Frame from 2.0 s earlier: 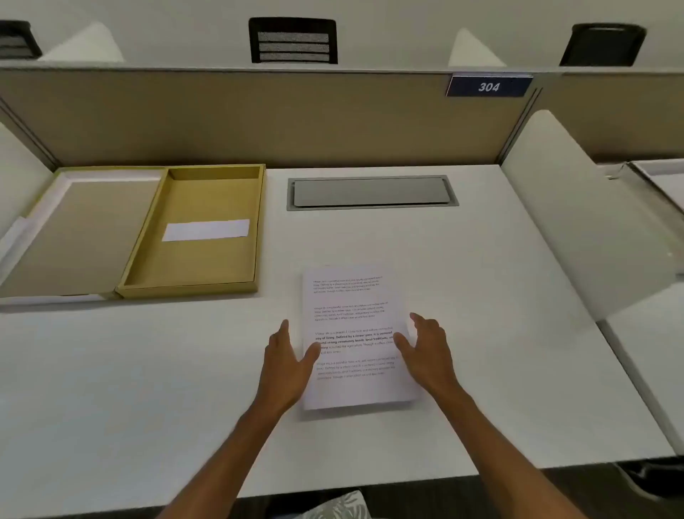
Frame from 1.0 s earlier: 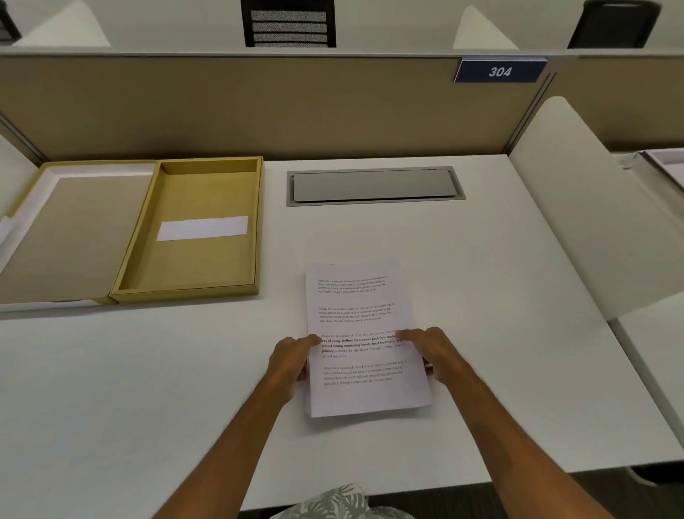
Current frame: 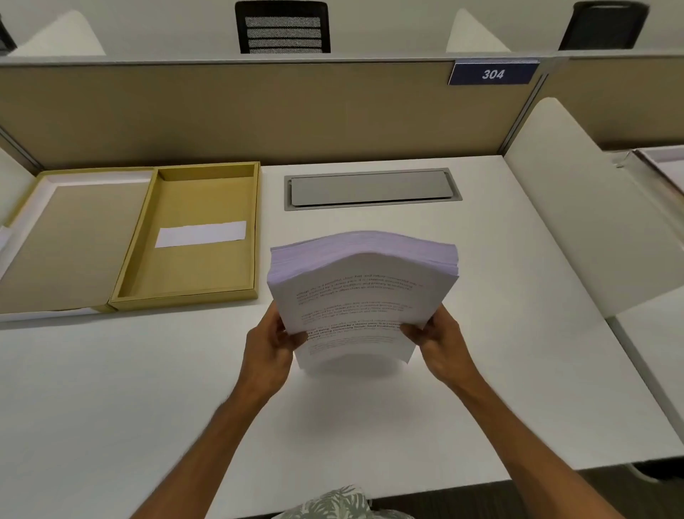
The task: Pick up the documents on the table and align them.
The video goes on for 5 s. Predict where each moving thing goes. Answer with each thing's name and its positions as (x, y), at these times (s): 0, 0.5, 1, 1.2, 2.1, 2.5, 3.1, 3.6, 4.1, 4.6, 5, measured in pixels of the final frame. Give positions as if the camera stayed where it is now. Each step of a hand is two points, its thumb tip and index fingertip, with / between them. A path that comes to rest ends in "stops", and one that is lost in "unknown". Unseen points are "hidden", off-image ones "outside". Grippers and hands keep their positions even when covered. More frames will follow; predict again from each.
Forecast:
stack of printed documents: (359, 303) (357, 307) (358, 312) (361, 311) (360, 311) (358, 311) (361, 315) (360, 310) (346, 296) (282, 287) (200, 237)
left hand: (300, 336)/(299, 302) (296, 340)/(303, 311) (305, 295)/(291, 276) (282, 264)/(293, 279) (282, 263)/(295, 274) (319, 298)/(294, 277) (300, 327)/(299, 303) (299, 328)/(296, 307) (285, 326)/(286, 308) (227, 292)/(227, 289) (145, 237)/(148, 236)
right hand: (405, 328)/(404, 297) (407, 332)/(403, 305) (418, 305)/(431, 275) (439, 268)/(428, 271) (438, 261)/(420, 274) (393, 308)/(416, 274) (410, 316)/(416, 294) (412, 322)/(413, 297) (400, 313)/(397, 299) (335, 284)/(331, 277) (256, 240)/(254, 237)

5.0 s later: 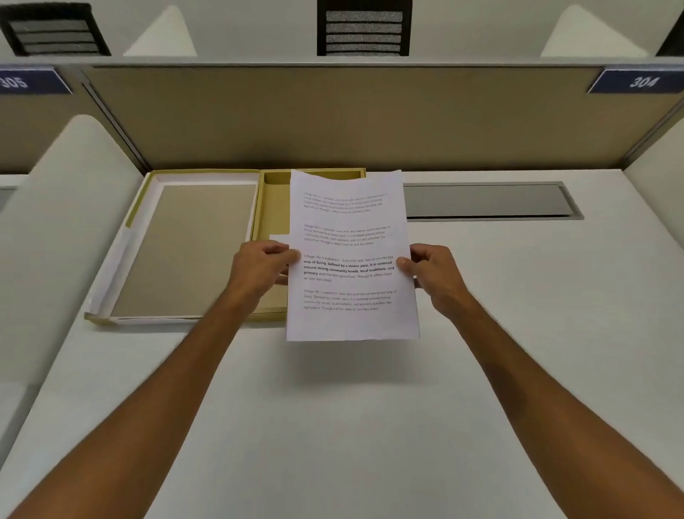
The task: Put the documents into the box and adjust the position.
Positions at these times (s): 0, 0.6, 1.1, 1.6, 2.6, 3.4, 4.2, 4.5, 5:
stack of printed documents: (351, 257) (310, 231) stops
left hand: (297, 254)/(297, 252) (271, 231)/(268, 234) (272, 232)/(267, 233) (288, 230)/(281, 234) (310, 289)/(273, 238) (306, 284)/(267, 233) (307, 291)/(273, 246) (310, 281)/(270, 242) (297, 251)/(278, 237)
right hand: (401, 261)/(395, 257) (347, 226)/(350, 231) (348, 230)/(353, 234) (339, 228)/(341, 231) (327, 205)/(338, 189) (309, 192)/(322, 191) (331, 239)/(341, 221) (329, 232)/(343, 207) (333, 237)/(351, 226)

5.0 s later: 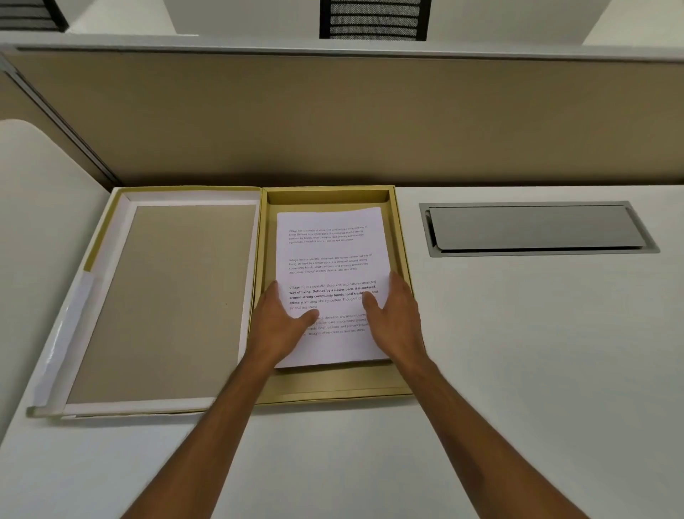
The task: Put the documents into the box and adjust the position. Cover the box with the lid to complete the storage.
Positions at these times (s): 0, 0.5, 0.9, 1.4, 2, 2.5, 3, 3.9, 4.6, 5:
yellow and white box lid: (158, 297) (158, 297) (158, 297) (158, 297) (158, 297) (158, 297) (158, 297) (158, 297) (158, 295) (140, 255)
left hand: (318, 310)/(291, 288) (314, 306)/(288, 283) (315, 305)/(291, 282) (336, 367)/(280, 294) (331, 363)/(284, 291) (329, 362)/(284, 290) (327, 361)/(285, 290) (226, 377)/(216, 367) (206, 407)/(188, 400) (222, 409)/(169, 408)
right hand: (366, 290)/(386, 271) (364, 290)/(383, 274) (363, 287)/(380, 275) (351, 240)/(361, 212) (331, 228)/(341, 210) (371, 267)/(387, 245) (366, 337)/(394, 313) (332, 417)/(352, 363) (303, 440)/(324, 388) (304, 438)/(325, 387)

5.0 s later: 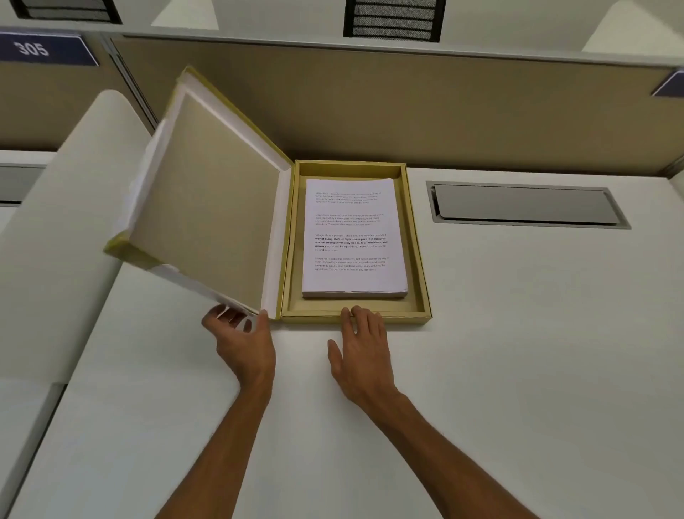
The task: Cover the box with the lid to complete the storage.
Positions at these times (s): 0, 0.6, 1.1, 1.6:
yellow and white box lid: (205, 198) (341, 217) (354, 233) (355, 234)
left hand: (268, 311)/(228, 305) (308, 326)/(295, 297) (324, 337)/(312, 300) (331, 331)/(319, 305)
right hand: (330, 337)/(346, 305) (339, 330)/(352, 300) (422, 293)/(431, 299) (424, 304)/(420, 312)

